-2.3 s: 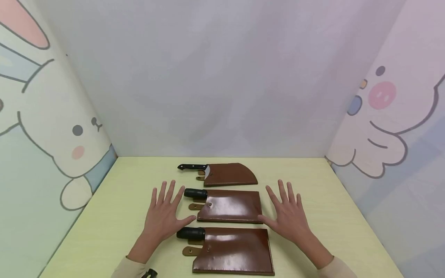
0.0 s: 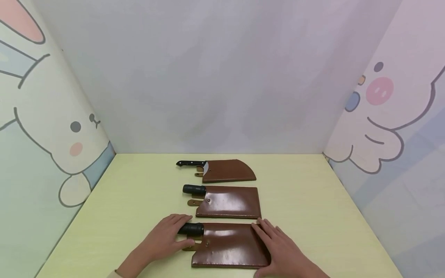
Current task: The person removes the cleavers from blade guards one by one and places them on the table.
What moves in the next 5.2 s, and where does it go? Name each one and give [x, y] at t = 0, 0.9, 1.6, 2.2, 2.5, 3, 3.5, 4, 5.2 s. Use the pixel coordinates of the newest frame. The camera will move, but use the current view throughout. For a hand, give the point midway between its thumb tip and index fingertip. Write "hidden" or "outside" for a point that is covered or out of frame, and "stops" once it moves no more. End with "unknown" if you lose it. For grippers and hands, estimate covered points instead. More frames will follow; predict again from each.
large black cleaver: [194, 229] [195, 230] [195, 229] [193, 225] [193, 223] [192, 221] [193, 220] [194, 220] [193, 225]
rectangular brown leather blade guard: [232, 246] [232, 247] [232, 245] [232, 241] [232, 239] [232, 236] [234, 235] [235, 234] [241, 233]
left hand: [192, 232] [191, 234] [190, 234] [188, 231] [187, 228] [186, 225] [184, 224] [182, 223] [172, 222]
right hand: [254, 252] [254, 252] [255, 250] [259, 246] [260, 245] [258, 241] [261, 241] [262, 239] [268, 239]

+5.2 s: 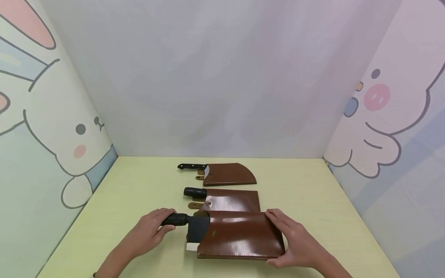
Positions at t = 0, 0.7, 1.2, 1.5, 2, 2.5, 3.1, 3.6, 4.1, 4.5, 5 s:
large black cleaver: [194, 227] [190, 228] [187, 228] [186, 228] [182, 230] [181, 228] [171, 232] [169, 238] [170, 242] stops
rectangular brown leather blade guard: [241, 235] [246, 233] [251, 232] [252, 232] [256, 234] [262, 233] [273, 233] [279, 240] [277, 246] stops
left hand: [173, 223] [165, 222] [160, 221] [158, 222] [153, 223] [147, 223] [136, 228] [134, 233] [135, 236] stops
right hand: [268, 241] [274, 239] [278, 238] [279, 238] [283, 241] [290, 241] [302, 242] [306, 247] [304, 251] [304, 252] [302, 254]

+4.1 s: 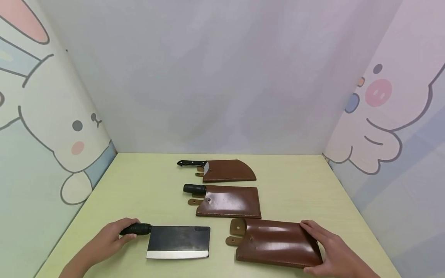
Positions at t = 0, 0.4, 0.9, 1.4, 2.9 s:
left hand: [135, 233] [136, 235] [137, 236] [141, 230] [193, 190]
right hand: [304, 248] [304, 249] [301, 251] [301, 247] [253, 204]

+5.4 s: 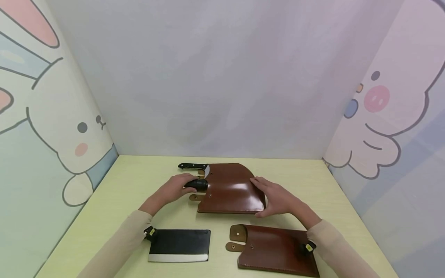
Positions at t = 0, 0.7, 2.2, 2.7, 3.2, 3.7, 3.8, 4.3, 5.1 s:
black cleaver: [200, 185] [200, 186] [200, 189] [201, 191] [198, 194] [195, 194] [194, 194] [190, 194] [188, 195]
rectangular brown leather blade guard: [232, 197] [233, 198] [236, 200] [237, 200] [241, 200] [242, 200] [242, 200] [245, 200] [247, 200]
left hand: [196, 188] [196, 189] [191, 191] [187, 190] [180, 189] [174, 189] [173, 189] [168, 188] [162, 188]
right hand: [254, 199] [256, 201] [259, 203] [260, 204] [264, 204] [265, 204] [265, 203] [269, 203] [271, 203]

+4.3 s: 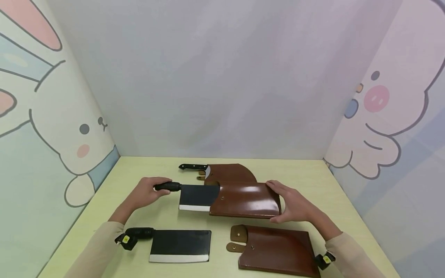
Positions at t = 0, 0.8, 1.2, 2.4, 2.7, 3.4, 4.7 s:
black cleaver: [191, 195] [189, 196] [186, 196] [180, 203] stops
rectangular brown leather blade guard: [245, 200] [248, 200] [254, 200] [266, 204] [266, 203] [266, 206] [264, 206]
left hand: [169, 189] [163, 189] [157, 189] [152, 195] [151, 197] [152, 200] [174, 174]
right hand: [270, 203] [272, 203] [278, 204] [289, 207] [289, 206] [288, 210] [265, 182]

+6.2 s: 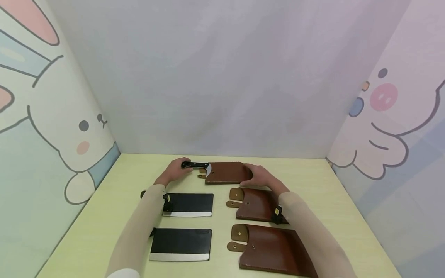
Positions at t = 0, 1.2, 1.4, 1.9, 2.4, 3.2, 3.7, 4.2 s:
silver cleaver with riveted black handle: [199, 164] [199, 163] [199, 164] [199, 166] [201, 167] [203, 167] stops
curved brown leather blade guard: [229, 173] [231, 171] [231, 171] [233, 175] [235, 177] [239, 177] [242, 177] [245, 176]
left hand: [190, 166] [188, 163] [188, 164] [187, 166] [186, 168] [185, 167] [182, 167] [177, 165]
right hand: [243, 175] [246, 173] [247, 173] [249, 176] [252, 180] [256, 180] [259, 180] [261, 179]

